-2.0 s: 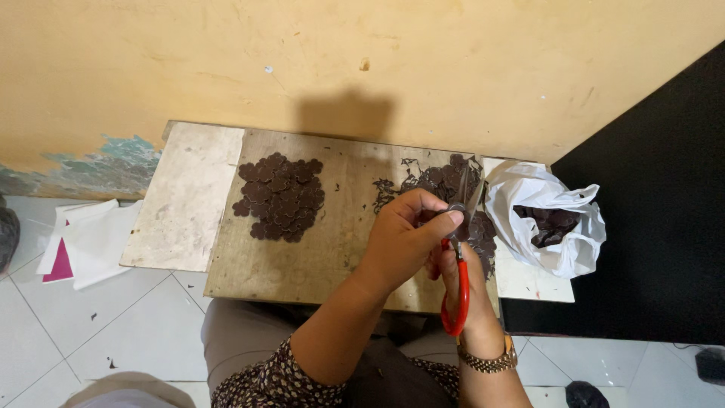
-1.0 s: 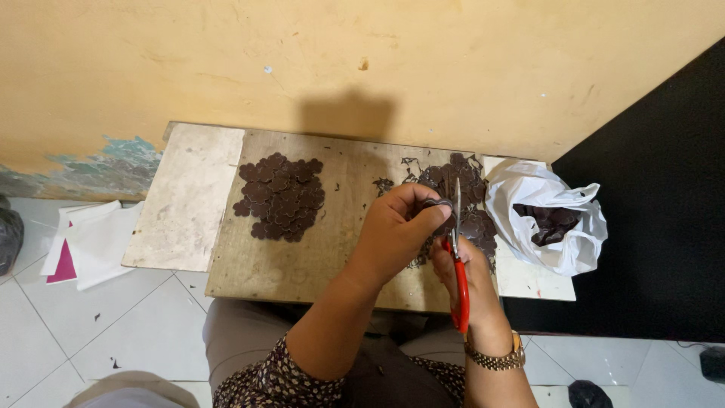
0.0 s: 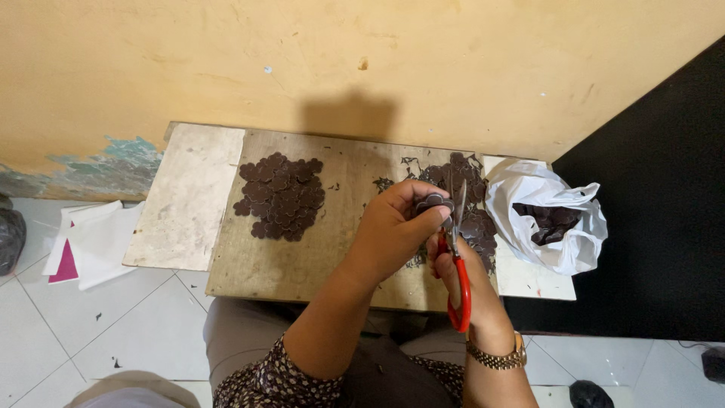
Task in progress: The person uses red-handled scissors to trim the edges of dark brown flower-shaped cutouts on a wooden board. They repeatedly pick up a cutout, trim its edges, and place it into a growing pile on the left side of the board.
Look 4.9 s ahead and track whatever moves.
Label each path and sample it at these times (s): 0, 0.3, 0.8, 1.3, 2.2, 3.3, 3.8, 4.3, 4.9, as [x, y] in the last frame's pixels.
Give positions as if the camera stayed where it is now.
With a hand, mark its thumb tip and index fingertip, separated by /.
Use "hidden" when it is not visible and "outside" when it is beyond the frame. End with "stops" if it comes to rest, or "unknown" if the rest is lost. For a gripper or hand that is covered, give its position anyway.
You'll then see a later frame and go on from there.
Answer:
red-handled scissors: [452, 250] [450, 250] [452, 250] [450, 251] [455, 248] [451, 252] [446, 253] [444, 252] [434, 253]
left hand: [443, 213]/[444, 202] [440, 213]/[437, 199] [439, 211]/[437, 196] [435, 210]/[429, 188] [440, 209]/[437, 199] [434, 216]/[432, 219] [434, 210]/[434, 217] [436, 211]/[433, 221] [433, 214]/[429, 221]
right hand: [438, 253]/[430, 258] [435, 256]/[430, 261] [438, 250]/[433, 259] [435, 252]/[429, 259] [441, 248]/[434, 254] [439, 254]/[430, 265] [434, 260]/[425, 264] [429, 260]/[420, 260] [408, 264]/[408, 251]

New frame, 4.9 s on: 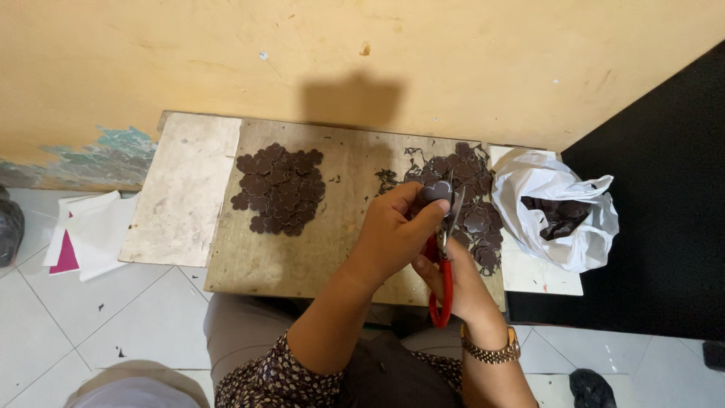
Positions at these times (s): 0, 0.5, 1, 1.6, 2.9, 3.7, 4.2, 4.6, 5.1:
red-handled scissors: [442, 246] [443, 246] [448, 246] [457, 247] [447, 251] [450, 249] [458, 249] stops
dark brown flower-shaped cutout: [437, 196] [436, 192] [440, 196] [445, 201] [435, 203] [436, 201] [449, 211] [456, 219] [450, 217]
left hand: [442, 205]/[437, 213] [439, 201]/[438, 208] [446, 205]/[440, 210] [452, 210]/[449, 218] [437, 214]/[430, 221] [439, 208]/[435, 211] [448, 222]/[441, 221] [460, 232]/[450, 239] [454, 229]/[449, 226]
right hand: [414, 257]/[414, 244] [425, 260]/[416, 253] [435, 257]/[416, 244] [447, 265]/[427, 254] [436, 273]/[424, 259] [439, 262]/[429, 261] [454, 269]/[424, 253] [458, 269]/[430, 251] [452, 258]/[427, 249]

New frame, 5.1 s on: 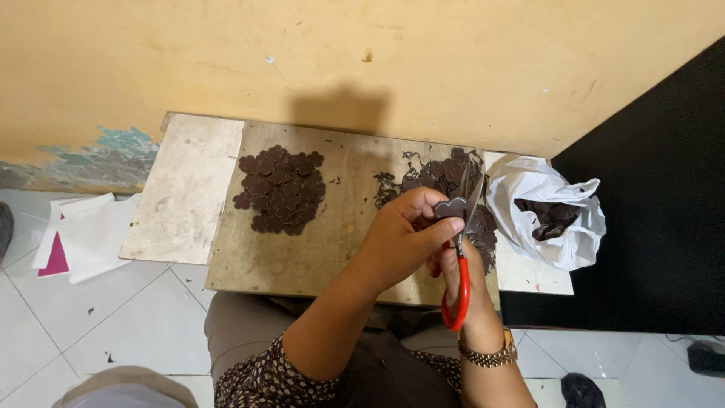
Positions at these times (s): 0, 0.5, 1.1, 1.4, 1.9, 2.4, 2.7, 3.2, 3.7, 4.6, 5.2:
dark brown flower-shaped cutout: [451, 211] [434, 208] [431, 205] [427, 203] [427, 198] [438, 199] [449, 198] [451, 194] [434, 189] stops
left hand: [454, 222]/[450, 220] [439, 210]/[437, 213] [436, 207]/[434, 206] [434, 204]/[432, 202] [434, 204]/[433, 194] [447, 208]/[441, 196] [457, 207]/[452, 194] [458, 206]/[456, 186] [439, 201]/[433, 176] [438, 208]/[432, 190] [437, 203]/[427, 191]
right hand: [453, 251]/[427, 243] [442, 251]/[427, 254] [436, 247]/[432, 259] [431, 247]/[430, 261] [434, 247]/[427, 254] [450, 248]/[431, 252] [457, 244]/[439, 251] [448, 244]/[438, 252] [438, 246]/[435, 253] [440, 251]/[423, 246] [442, 248]/[429, 253]

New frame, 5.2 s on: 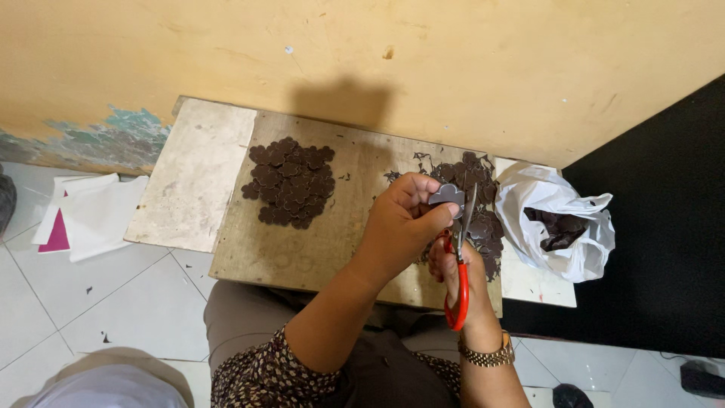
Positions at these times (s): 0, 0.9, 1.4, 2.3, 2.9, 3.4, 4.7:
dark brown flower-shaped cutout: [447, 199] [446, 204] [442, 207] [443, 208] [445, 213] [449, 217] [444, 212]
left hand: [451, 209]/[441, 196] [449, 214]/[440, 199] [446, 219]/[438, 204] [445, 219]/[436, 210] [444, 222]/[440, 216] [451, 225]/[443, 227] [445, 218]/[447, 213]
right hand: [452, 255]/[437, 258] [447, 268]/[429, 255] [445, 270]/[431, 258] [443, 268]/[425, 256] [450, 274]/[421, 259] [443, 263]/[429, 255] [444, 253]/[431, 255]

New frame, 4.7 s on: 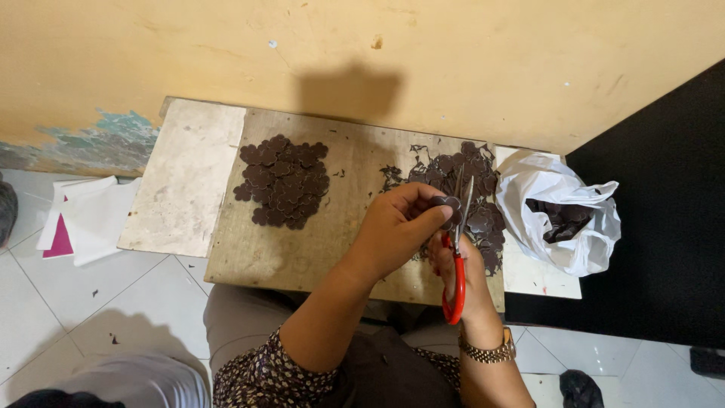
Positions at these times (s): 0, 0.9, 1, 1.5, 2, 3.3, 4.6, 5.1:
red-handled scissors: [455, 245] [456, 247] [456, 247] [451, 245] [446, 246] [447, 248] [451, 241] [415, 258]
dark brown flower-shaped cutout: [444, 206] [440, 210] [438, 208] [428, 203] [430, 203] [431, 204] [432, 198] [446, 205]
left hand: [446, 212]/[448, 208] [441, 211]/[441, 210] [442, 210]/[440, 210] [438, 205]/[435, 206] [439, 206]/[434, 207] [442, 207]/[437, 209] [438, 207]/[438, 194] [433, 211]/[445, 202]
right hand: [446, 248]/[433, 249] [448, 249]/[436, 256] [446, 248]/[435, 256] [441, 246]/[435, 259] [438, 262]/[422, 256] [438, 261]/[422, 258] [442, 253]/[427, 250] [410, 255]/[413, 239]

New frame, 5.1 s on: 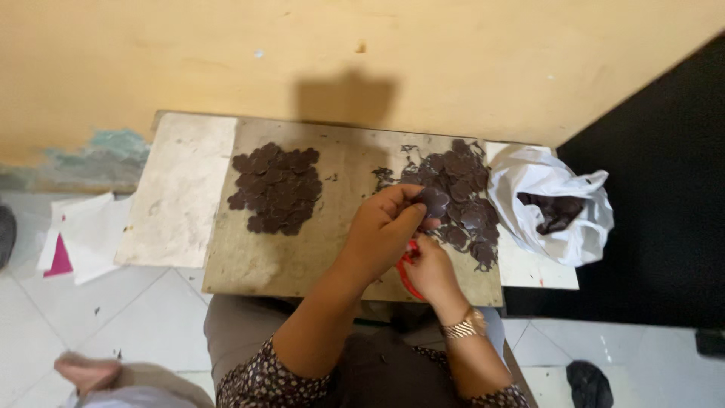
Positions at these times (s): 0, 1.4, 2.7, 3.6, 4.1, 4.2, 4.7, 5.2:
red-handled scissors: [408, 256] [409, 229] [398, 219] [407, 216] stops
left hand: [418, 209]/[430, 199] [268, 197]/[237, 189] [300, 202]/[240, 184] [375, 221]/[361, 183] [381, 201]/[359, 171] [379, 200]/[359, 172] [377, 195]/[361, 172] [375, 193]/[362, 172]
right hand: [402, 253]/[404, 238] [400, 235]/[414, 220] [408, 237]/[413, 210] [406, 229]/[421, 213] [405, 225]/[417, 211] stops

